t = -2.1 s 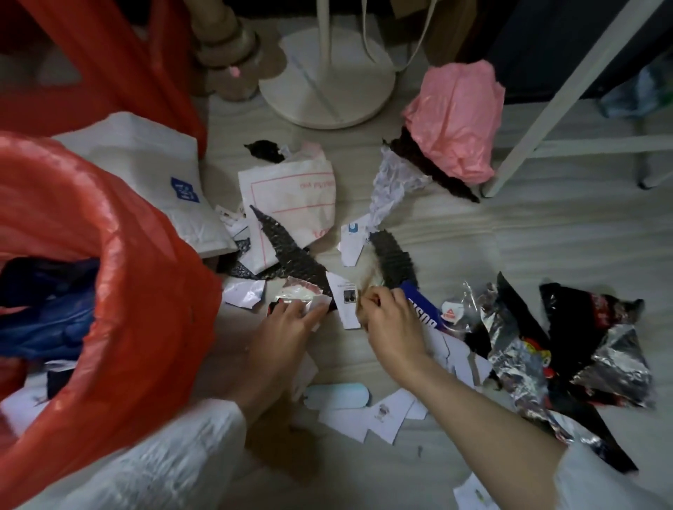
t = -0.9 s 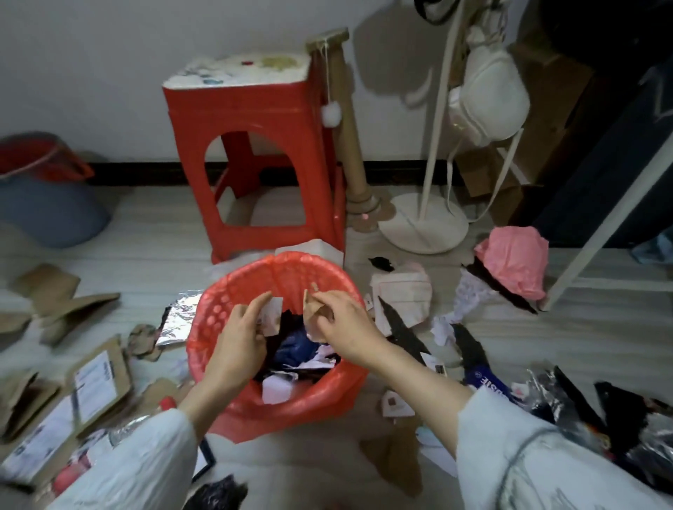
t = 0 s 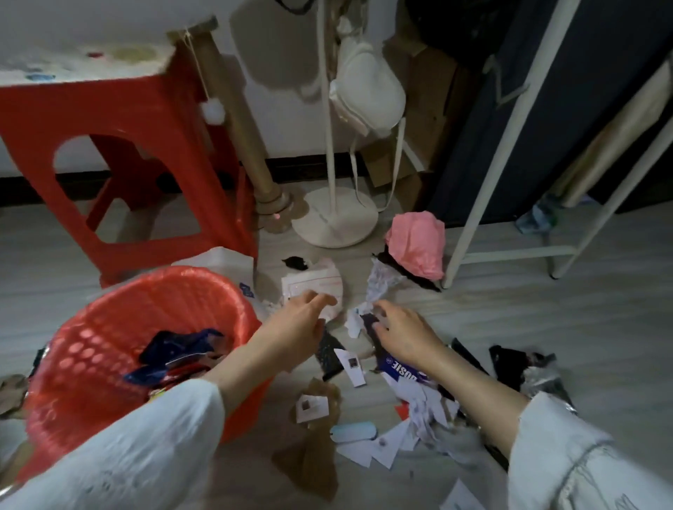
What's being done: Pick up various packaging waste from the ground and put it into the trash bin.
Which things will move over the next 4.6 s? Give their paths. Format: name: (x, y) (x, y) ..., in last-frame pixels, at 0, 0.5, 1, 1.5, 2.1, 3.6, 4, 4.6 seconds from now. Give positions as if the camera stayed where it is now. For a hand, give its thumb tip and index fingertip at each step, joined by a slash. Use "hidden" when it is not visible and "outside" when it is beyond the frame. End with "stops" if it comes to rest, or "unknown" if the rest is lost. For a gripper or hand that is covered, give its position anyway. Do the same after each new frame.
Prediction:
pink plastic bag: (416, 244) (416, 244) (409, 233) (397, 289) (341, 330) (296, 387) (261, 360) (280, 393)
left hand: (321, 313)/(338, 290) (344, 310)/(352, 298) (345, 310)/(350, 296) (343, 276)/(349, 203) (259, 295)/(284, 275) (303, 327)/(286, 320) (267, 267)/(256, 281) (308, 412)/(311, 291)
right hand: (375, 321)/(372, 302) (424, 282)/(431, 261) (428, 260)/(426, 250) (422, 227)/(417, 233) (414, 276)/(407, 254) (351, 283)/(364, 268) (279, 357)/(297, 275) (313, 349)/(293, 307)

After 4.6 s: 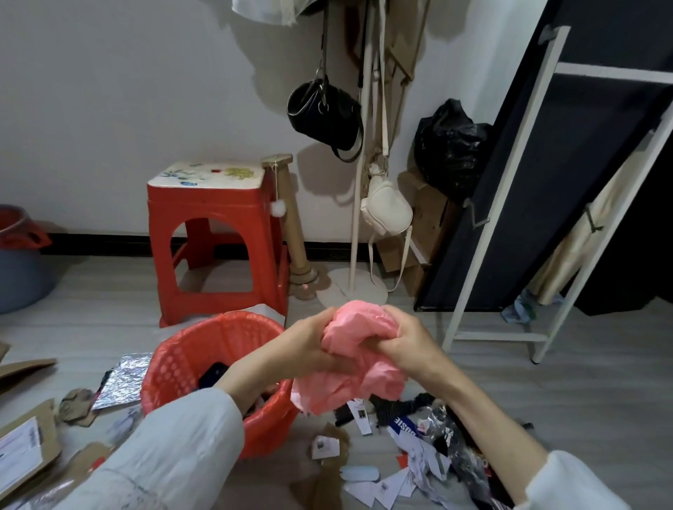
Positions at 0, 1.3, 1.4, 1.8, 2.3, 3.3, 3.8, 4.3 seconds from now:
pink plastic bag: (350, 355) (337, 351) (334, 354) (293, 341) (230, 358) (233, 385) (229, 381) (229, 381)
left hand: (359, 373)/(360, 317) (337, 358)/(335, 310) (332, 368)/(327, 319) (281, 342)/(276, 321) (216, 360)/(213, 343) (218, 389)/(228, 358) (339, 354)/(351, 345) (397, 434)/(403, 424)
right hand: (362, 343)/(355, 320) (353, 336)/(342, 333) (350, 339)/(340, 331) (308, 345)/(302, 316) (266, 374)/(269, 347) (270, 378)/(270, 366) (394, 379)/(384, 356) (499, 431)/(497, 414)

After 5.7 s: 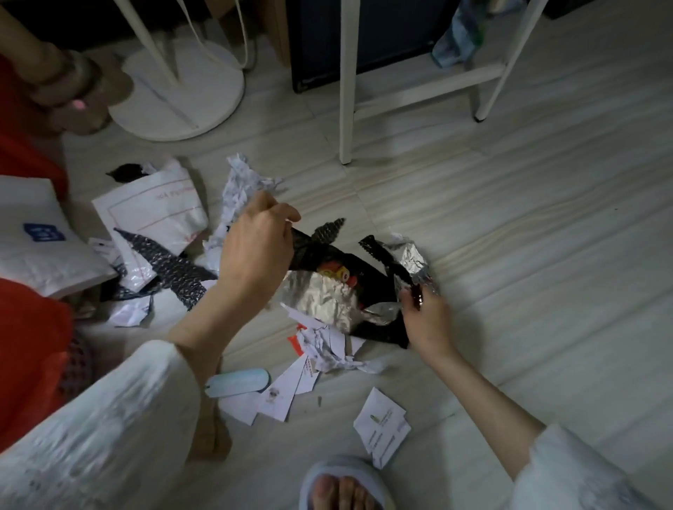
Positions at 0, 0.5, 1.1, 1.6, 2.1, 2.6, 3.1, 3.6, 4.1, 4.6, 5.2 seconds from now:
black foil snack bag with orange print: (336, 286) (346, 307) (329, 281) hidden outside outside outside outside outside hidden hidden
black and silver foil wrapper: (401, 267) (398, 300) (411, 244) outside outside outside outside outside outside outside outside
left hand: (281, 213)/(294, 204) (322, 270)/(300, 265) (300, 266)/(291, 259) unknown
right hand: (406, 290)/(404, 288) (397, 308)/(387, 313) (422, 266)/(414, 269) outside outside outside outside outside outside outside outside

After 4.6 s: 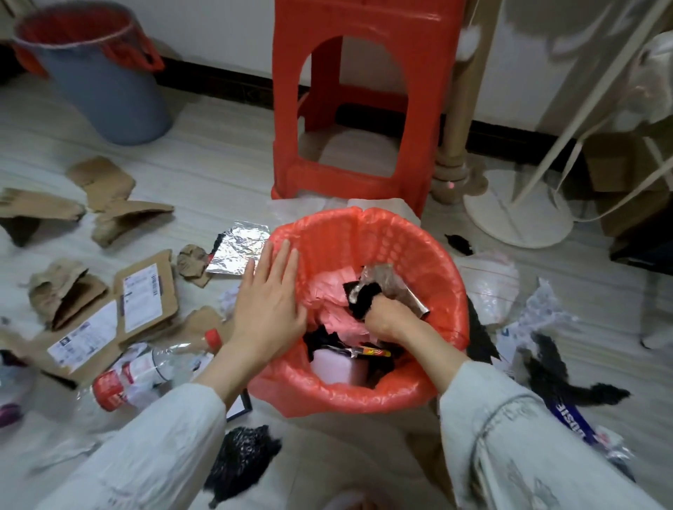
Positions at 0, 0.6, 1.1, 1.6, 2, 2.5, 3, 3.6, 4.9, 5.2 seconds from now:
bunch of torn white paper: (591, 495) (591, 495) (591, 495) (591, 495) (591, 495) (608, 500) (581, 478) (631, 418) (382, 360) (382, 360)
clear wrapper with red and white label: (610, 440) (610, 440) (610, 440) (610, 440) (610, 440) (610, 440) (598, 443) (628, 415) hidden hidden
left hand: (301, 299)/(292, 247) (305, 296)/(292, 244) (311, 289)/(308, 239) (561, 321)/(599, 278) (560, 414)/(580, 390) (574, 506)/(603, 477) (542, 469)/(565, 451) (571, 410)/(598, 380) (460, 323)/(465, 303) (620, 406)/(621, 397)
right hand: (371, 318)/(374, 304) (365, 318)/(360, 322) (379, 303)/(384, 292) (630, 371)/(609, 346) outside (659, 458)/(668, 452) (602, 438)/(619, 426) (653, 418)/(659, 403) (547, 332)/(527, 336) outside

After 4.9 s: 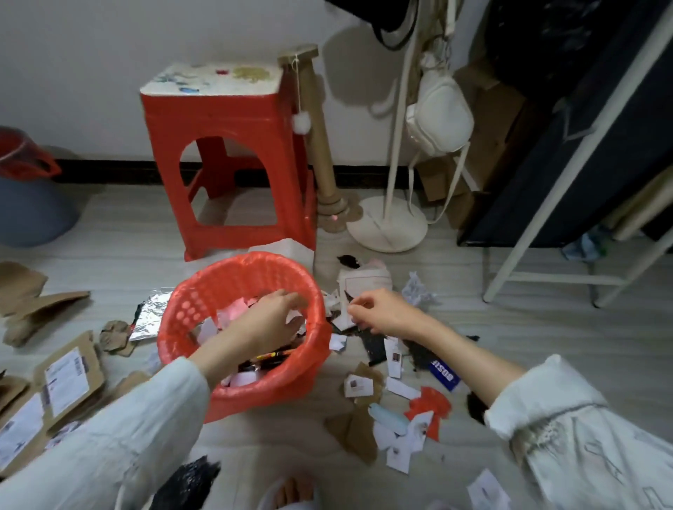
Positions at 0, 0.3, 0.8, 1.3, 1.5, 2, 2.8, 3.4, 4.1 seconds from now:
white card pieces with light blue tag: (399, 432) (399, 432) (409, 435) (408, 434) (408, 433) (404, 438) (402, 440) (393, 410) (310, 261)
torn white printed card: (488, 491) (488, 491) (491, 499) (491, 488) (489, 456) (479, 432) (458, 438) (469, 435) (398, 319)
small black bubble wrap scrap: (476, 407) (476, 407) (476, 407) (476, 407) (476, 407) (477, 402) (458, 413) (469, 410) (392, 282)
left hand: (301, 314)/(308, 301) (409, 338)/(416, 333) (404, 445)/(403, 409) (398, 455)/(397, 419) (399, 448)/(398, 417) (395, 446)/(393, 420) (391, 447)/(390, 427) (401, 423)/(393, 410) (316, 273)/(305, 279)
right hand: (346, 304)/(346, 311) (457, 352)/(455, 357) (478, 481)/(501, 466) (487, 467)/(493, 465) (489, 436)/(493, 433) (484, 417)/(480, 405) (457, 424)/(462, 400) (470, 422)/(472, 401) (398, 289)/(392, 291)

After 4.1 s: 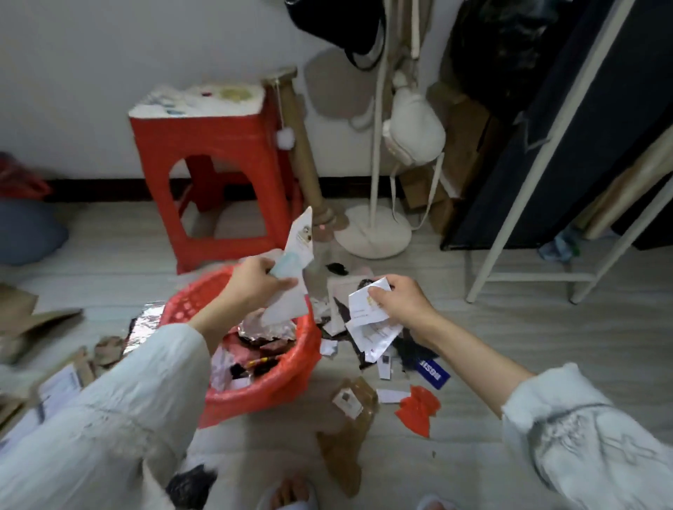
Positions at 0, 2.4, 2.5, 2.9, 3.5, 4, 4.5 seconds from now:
white card pieces with light blue tag: (290, 268) (236, 352) stops
small black bubble wrap scrap: (367, 284) (264, 346) stops
brown tape with white label: (352, 401) (360, 406) (361, 399) (358, 349) (211, 304) (210, 331) (210, 357)
orange plastic scrap with white strip: (416, 409) hidden (405, 401) (408, 351) (283, 322) (263, 337) (266, 339)
left hand: (295, 279)/(285, 285) (356, 408)/(366, 399) (362, 399)/(365, 393) (361, 327)/(363, 328) (206, 317)/(203, 313) (233, 321)/(234, 296) (344, 381)/(355, 361)

